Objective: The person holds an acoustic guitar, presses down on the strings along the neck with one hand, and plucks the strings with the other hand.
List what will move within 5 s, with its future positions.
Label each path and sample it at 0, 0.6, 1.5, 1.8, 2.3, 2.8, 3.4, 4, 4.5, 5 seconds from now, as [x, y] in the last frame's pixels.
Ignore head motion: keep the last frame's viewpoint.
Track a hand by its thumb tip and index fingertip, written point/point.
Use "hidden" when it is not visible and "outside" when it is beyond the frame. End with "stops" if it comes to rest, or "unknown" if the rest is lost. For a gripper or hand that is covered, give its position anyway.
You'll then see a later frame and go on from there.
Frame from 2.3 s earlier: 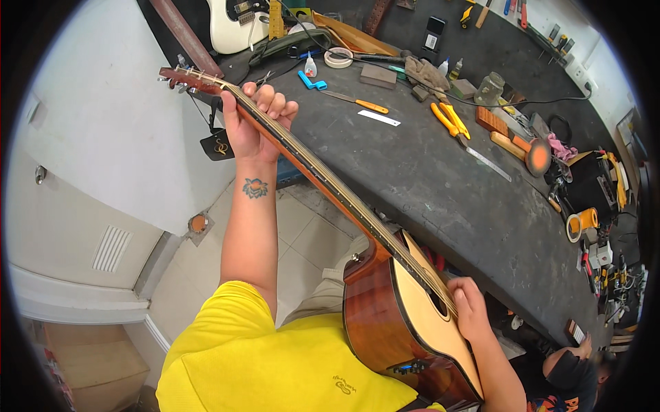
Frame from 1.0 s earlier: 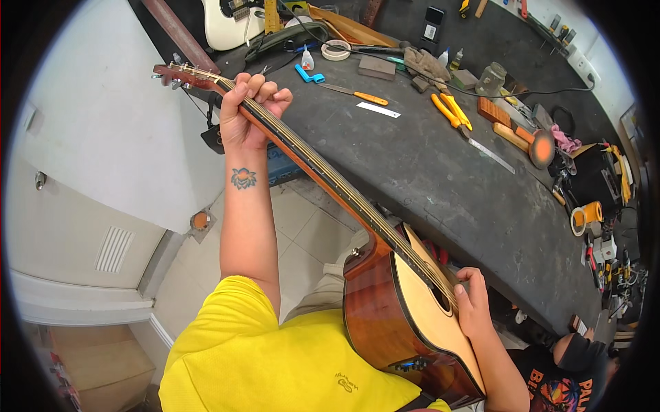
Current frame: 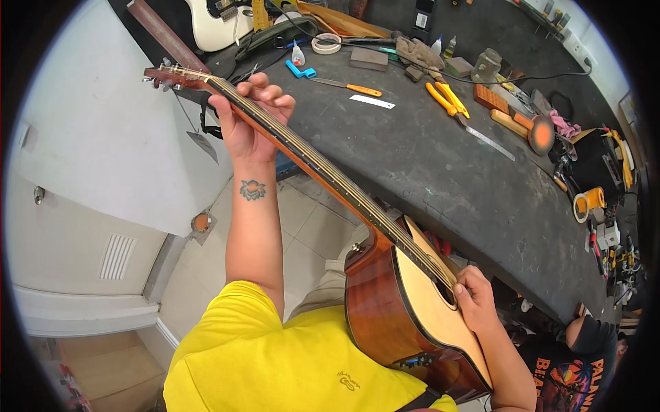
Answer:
left hand: [216, 88]/[242, 92] [238, 80]/[246, 95] [257, 143]/[268, 123] [253, 143]/[266, 124] [301, 186]/[343, 180] [251, 123]/[278, 111] [242, 120]/[278, 117] [244, 134]/[297, 139] [262, 145]/[313, 148] [271, 161]/[326, 151]
right hand: [455, 285]/[463, 288] [462, 288]/[472, 295] [463, 276]/[466, 288] [470, 280]/[482, 294] [458, 279]/[468, 286] [453, 282]/[458, 284] [455, 278]/[462, 281] [455, 281]/[457, 282] stops

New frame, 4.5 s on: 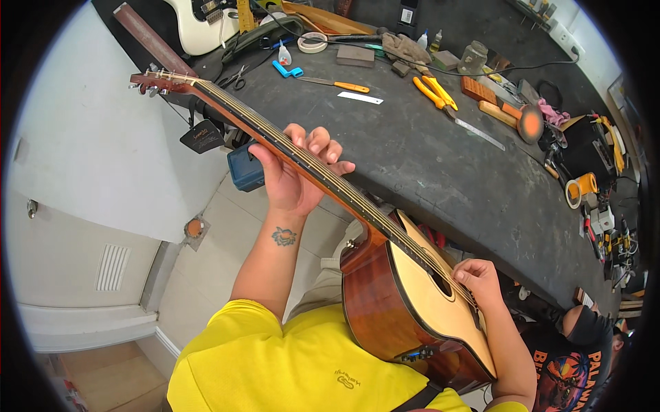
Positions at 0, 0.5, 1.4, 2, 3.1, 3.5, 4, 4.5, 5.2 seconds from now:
left hand: [252, 145]/[302, 146] [262, 161]/[316, 148] [266, 154]/[309, 152] [266, 158]/[311, 158] [235, 146]/[283, 137] [237, 138]/[301, 154] [244, 137]/[253, 123] [198, 96]/[221, 94] [181, 113]/[200, 101]

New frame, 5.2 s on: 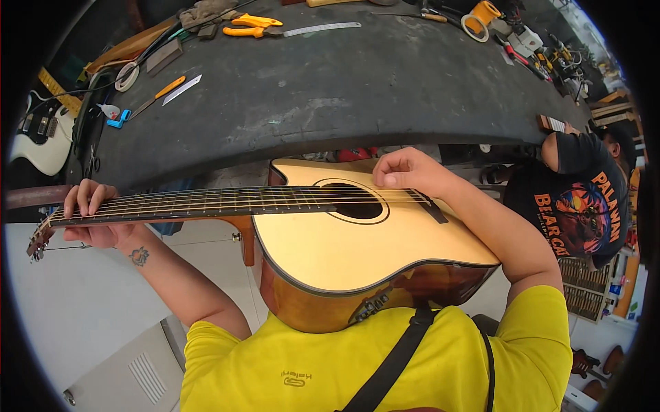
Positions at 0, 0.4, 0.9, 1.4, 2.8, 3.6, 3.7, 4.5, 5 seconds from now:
wooden acoustic guitar: [294, 235] [296, 231] [292, 234] [294, 230] [281, 230] [272, 216] [270, 217] [274, 222] [275, 219]
left hand: [65, 246]/[68, 225] [66, 238]/[64, 206] [52, 235]/[59, 215] [49, 226]/[55, 202] [60, 177]/[63, 171] [77, 178]/[81, 166] [79, 178]/[84, 173] [78, 183]/[89, 187] [93, 181]/[94, 190]
right hand: [379, 186]/[379, 182] [378, 188]/[377, 182] [378, 190]/[376, 182] [380, 189]/[385, 182] [385, 276]/[362, 240] [363, 177]/[361, 170] [357, 170]/[355, 164] [359, 183]/[372, 174] [359, 167]/[376, 168]

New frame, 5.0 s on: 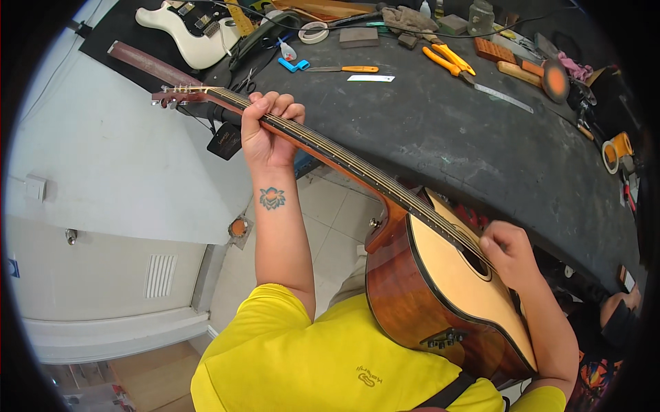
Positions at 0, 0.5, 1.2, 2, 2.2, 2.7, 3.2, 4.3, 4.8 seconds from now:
wooden acoustic guitar: [412, 239] [413, 240] [410, 241] [412, 241] [413, 242] [412, 243] [412, 246] [396, 234] [393, 244]
left hand: [261, 99]/[256, 107] [260, 98]/[257, 103] [241, 93]/[239, 102] [232, 84]/[229, 97] [231, 83]/[227, 97] [232, 85]/[228, 100] [226, 88]/[223, 99] [210, 89]/[220, 92] [184, 95]/[204, 89]
right hand: [485, 236]/[495, 244] [481, 244]/[497, 248] [490, 249]/[497, 248] [487, 241]/[489, 239] [498, 242]/[503, 240] [480, 242]/[492, 246] [488, 233]/[488, 231] [492, 260]/[502, 255] [464, 236]/[471, 228]

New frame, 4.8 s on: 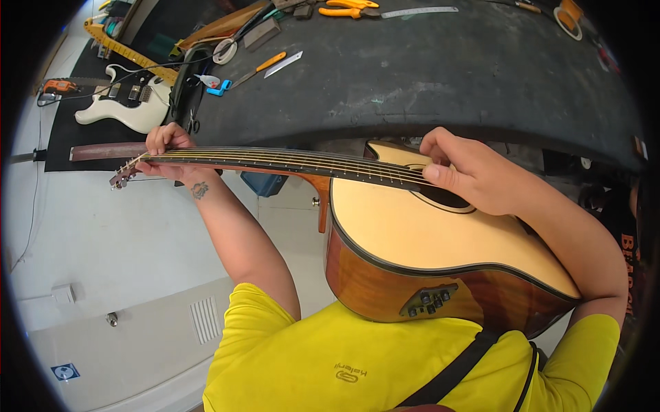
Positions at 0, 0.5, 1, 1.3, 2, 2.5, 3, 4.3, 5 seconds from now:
wooden acoustic guitar: [357, 209] [358, 211] [359, 208] [358, 206] [354, 198] [359, 198] [352, 201] [368, 201] [368, 202]
left hand: [137, 166]/[151, 153] [137, 179]/[151, 160] [146, 160]/[151, 150] [141, 166]/[151, 151] [196, 174]/[187, 158] [197, 174]/[191, 156] [195, 177]/[191, 157] [203, 177]/[206, 156] [203, 178]/[206, 156]
right hand: [424, 171]/[435, 159] [435, 171]/[441, 148] [432, 165]/[437, 147] [444, 163]/[451, 153] [441, 165]/[440, 151] [447, 176]/[458, 168] [456, 184]/[469, 181] [443, 184]/[463, 182] [436, 168]/[446, 154]

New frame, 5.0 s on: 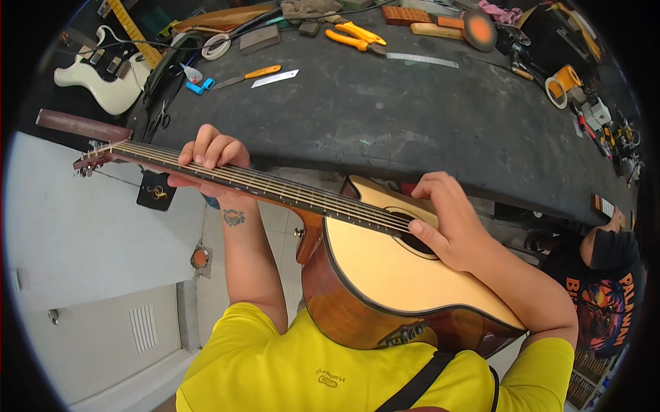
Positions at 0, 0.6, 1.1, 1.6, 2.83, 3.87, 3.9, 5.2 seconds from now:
left hand: [169, 186]/[178, 162] [165, 189]/[173, 161] [155, 155]/[172, 154] [162, 155]/[171, 148] [159, 182]/[161, 144] [152, 178]/[152, 145] [143, 174]/[145, 136] [117, 146]/[122, 134]
right hand: [413, 215]/[421, 202] [409, 228]/[427, 222] [418, 214]/[424, 204] [414, 221]/[430, 222] [420, 220]/[439, 222] [419, 219]/[437, 219] [421, 218]/[440, 218] [422, 209]/[427, 205]

